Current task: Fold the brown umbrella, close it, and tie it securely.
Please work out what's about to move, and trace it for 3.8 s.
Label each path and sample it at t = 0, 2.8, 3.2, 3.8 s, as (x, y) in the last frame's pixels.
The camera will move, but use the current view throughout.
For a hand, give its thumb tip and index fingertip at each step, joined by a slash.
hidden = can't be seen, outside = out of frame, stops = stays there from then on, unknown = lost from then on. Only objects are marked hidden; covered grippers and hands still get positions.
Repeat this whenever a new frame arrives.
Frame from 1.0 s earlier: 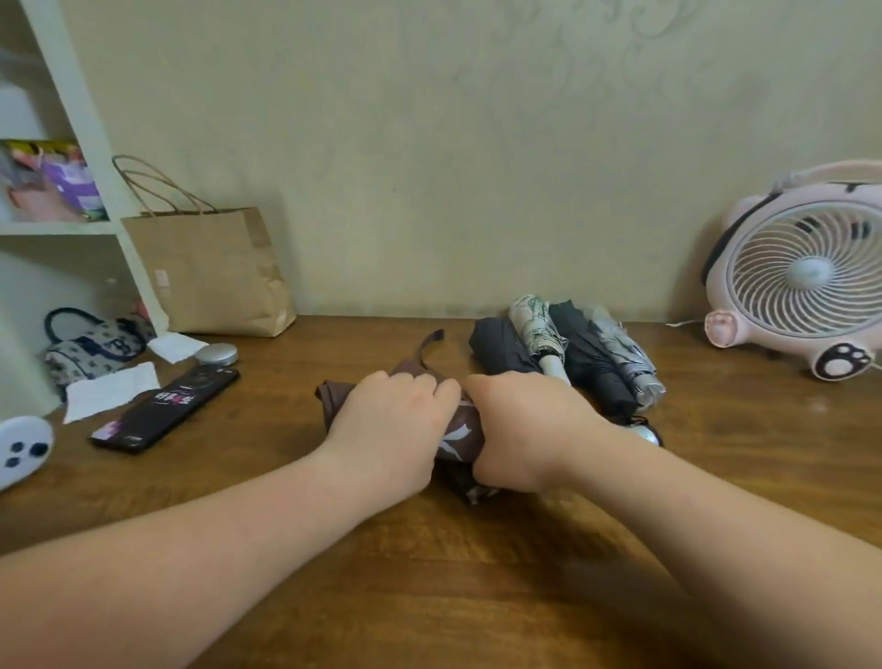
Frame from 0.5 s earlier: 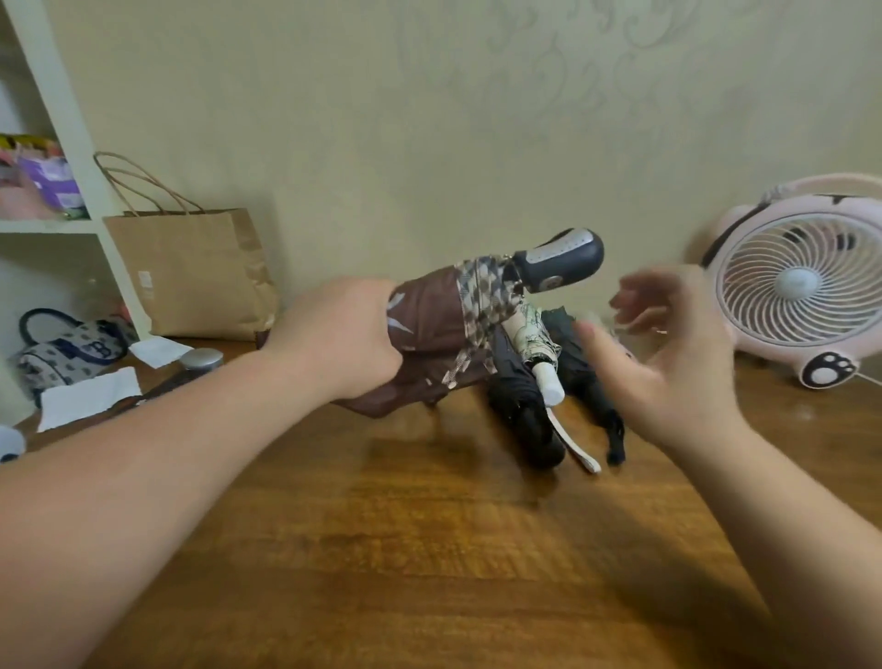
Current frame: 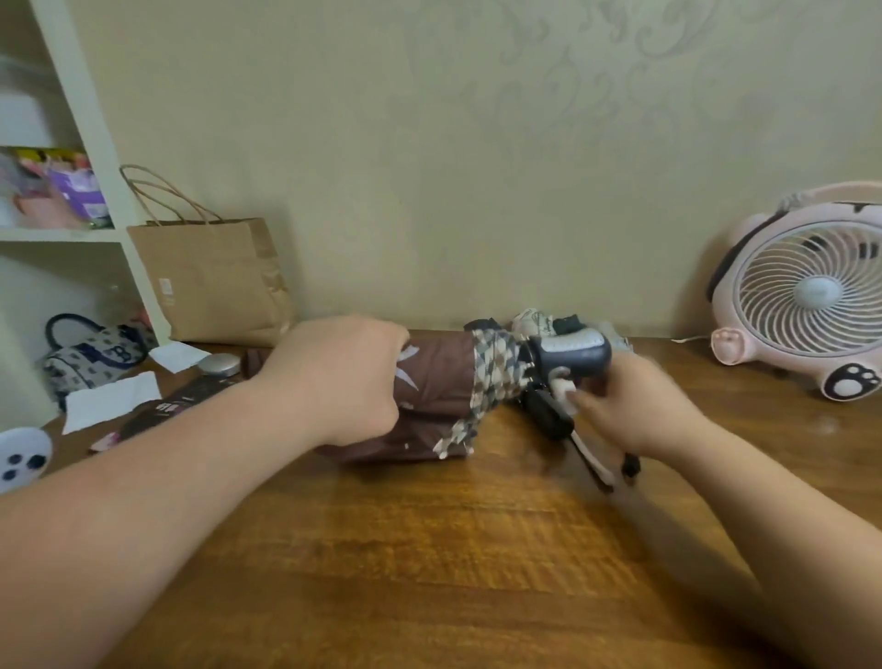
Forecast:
brown folding umbrella with checkered trim: (430, 379) (489, 455) (497, 457) (483, 450)
right hand: (568, 389)/(571, 377) (510, 503)/(495, 468) (513, 525)/(504, 497) (473, 493)/(471, 449)

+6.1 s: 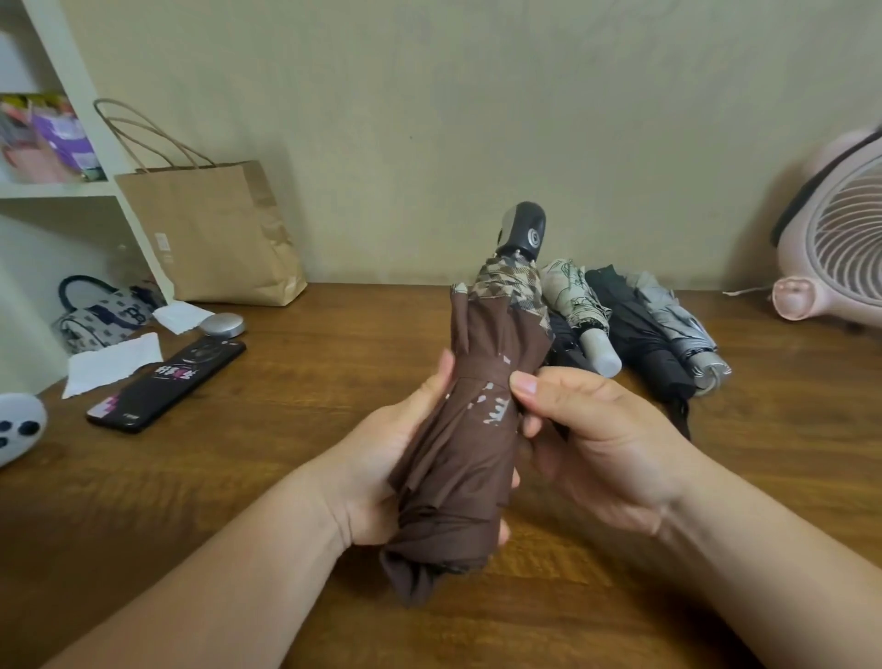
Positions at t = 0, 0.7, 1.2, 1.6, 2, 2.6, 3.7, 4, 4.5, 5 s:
brown folding umbrella with checkered trim: (480, 386) (468, 410) (476, 411) (475, 415) (471, 413) (485, 406) (420, 347) (386, 350) (404, 318) (388, 279)
left hand: (453, 340)/(519, 432) (496, 462)/(509, 435) (498, 458)/(521, 439) (499, 454)/(515, 445) (494, 456)/(510, 447) (508, 388)/(550, 470) (343, 290)/(449, 341) (401, 279)/(421, 307) (432, 266)/(429, 286) (449, 273)/(441, 296)
right hand: (507, 385)/(536, 431) (488, 393)/(501, 435) (507, 387)/(511, 429) (491, 397)/(502, 442) (489, 393)/(501, 440) (471, 409)/(468, 396) (590, 319)/(603, 347) (448, 473)/(472, 439) (486, 466)/(490, 419) (501, 497)/(474, 441)

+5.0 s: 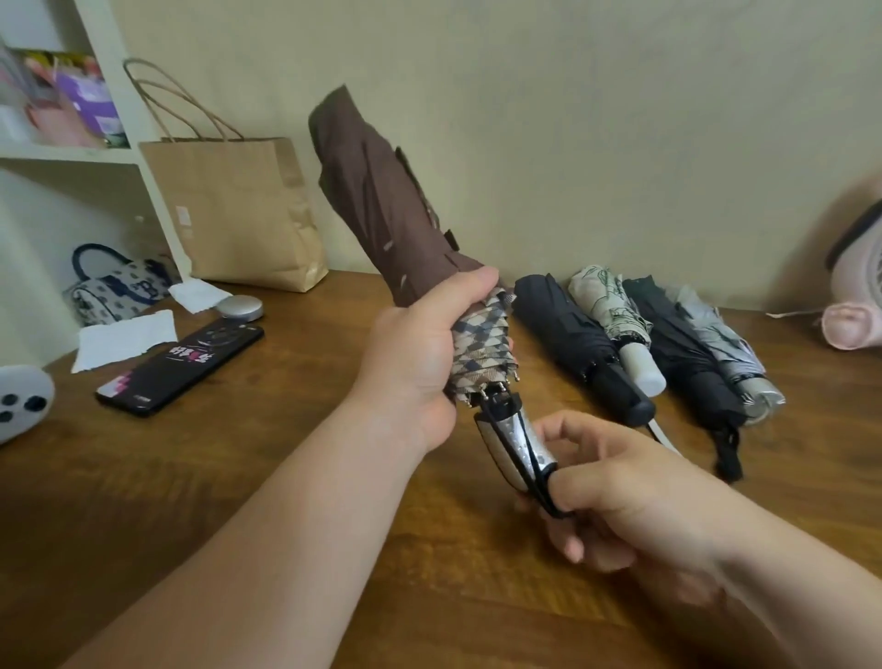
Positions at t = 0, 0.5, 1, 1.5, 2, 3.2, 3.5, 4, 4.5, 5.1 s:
brown folding umbrella with checkered trim: (434, 276) (439, 302) (416, 303) (405, 301) (463, 310) (499, 332) (499, 341) (485, 318) (490, 328) (495, 313)
charcoal folding umbrella with black handle: (576, 342) (576, 342) (576, 342) (576, 342) (576, 342) (576, 342) (576, 342) (575, 331) (560, 330) (543, 326)
left hand: (505, 274)/(485, 297) (499, 263)/(470, 316) (466, 263)/(438, 303) (456, 269)/(429, 299) (513, 318)/(483, 318) (556, 341)/(523, 393) (552, 406)/(497, 377) (508, 364)/(533, 396) (497, 395)/(450, 375) (536, 394)/(515, 352)
right hand: (546, 526)/(514, 460) (550, 372)/(554, 468) (487, 458)/(545, 416) (492, 527)/(542, 547) (495, 447)/(531, 403) (508, 399)/(523, 479) (502, 428)/(526, 440) (583, 379)/(621, 380) (548, 403)/(569, 378) (529, 398)/(535, 349)

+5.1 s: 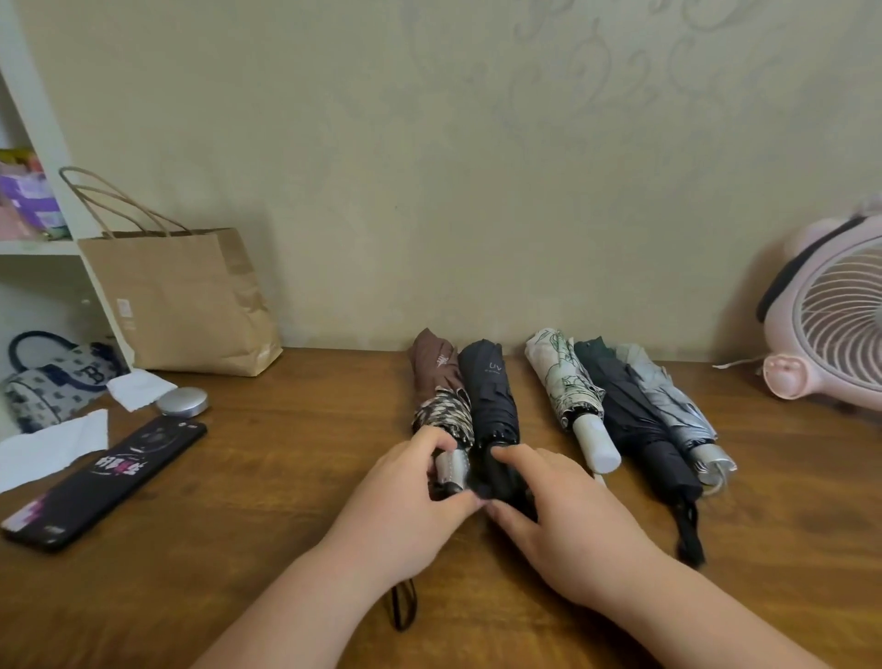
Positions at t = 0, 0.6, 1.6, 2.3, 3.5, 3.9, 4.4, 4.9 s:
brown folding umbrella with checkered trim: (441, 403) (472, 395) (475, 382) stops
charcoal folding umbrella with black handle: (492, 410) (520, 397) (520, 389) stops
dark green folding umbrella: (631, 414) (631, 414) (631, 414) (609, 391) (602, 393) stops
light grey folding umbrella: (675, 410) (675, 410) (675, 410) (675, 410) (633, 385) (639, 391) stops
left hand: (487, 488)/(464, 442) (491, 489)/(494, 429) (511, 458)/(505, 405) (501, 455)/(509, 408) (504, 439)/(493, 394) (502, 443)/(482, 415) (502, 449)/(487, 419) (505, 451)/(487, 413)
right hand: (481, 493)/(484, 437) (499, 472)/(497, 427) (566, 439)/(590, 437) (613, 454)/(627, 409) (651, 405)/(646, 396) (638, 464)/(661, 412) (653, 441)/(677, 413) (683, 463)/(661, 455)

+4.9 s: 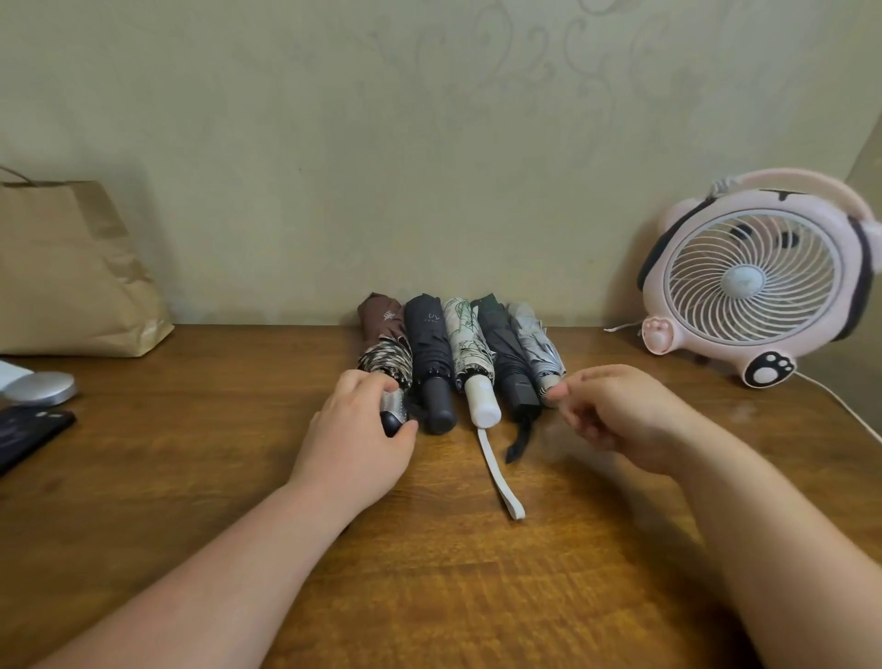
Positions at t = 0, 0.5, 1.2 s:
dark green folding umbrella: (509, 355) (509, 355) (497, 341)
light grey folding umbrella: (539, 350) (540, 353) (522, 328)
left hand: (416, 413)/(399, 379) (368, 339)/(357, 341) (455, 370)/(422, 331)
right hand: (573, 411)/(556, 406) (549, 361)/(571, 345) (463, 349)/(486, 327)

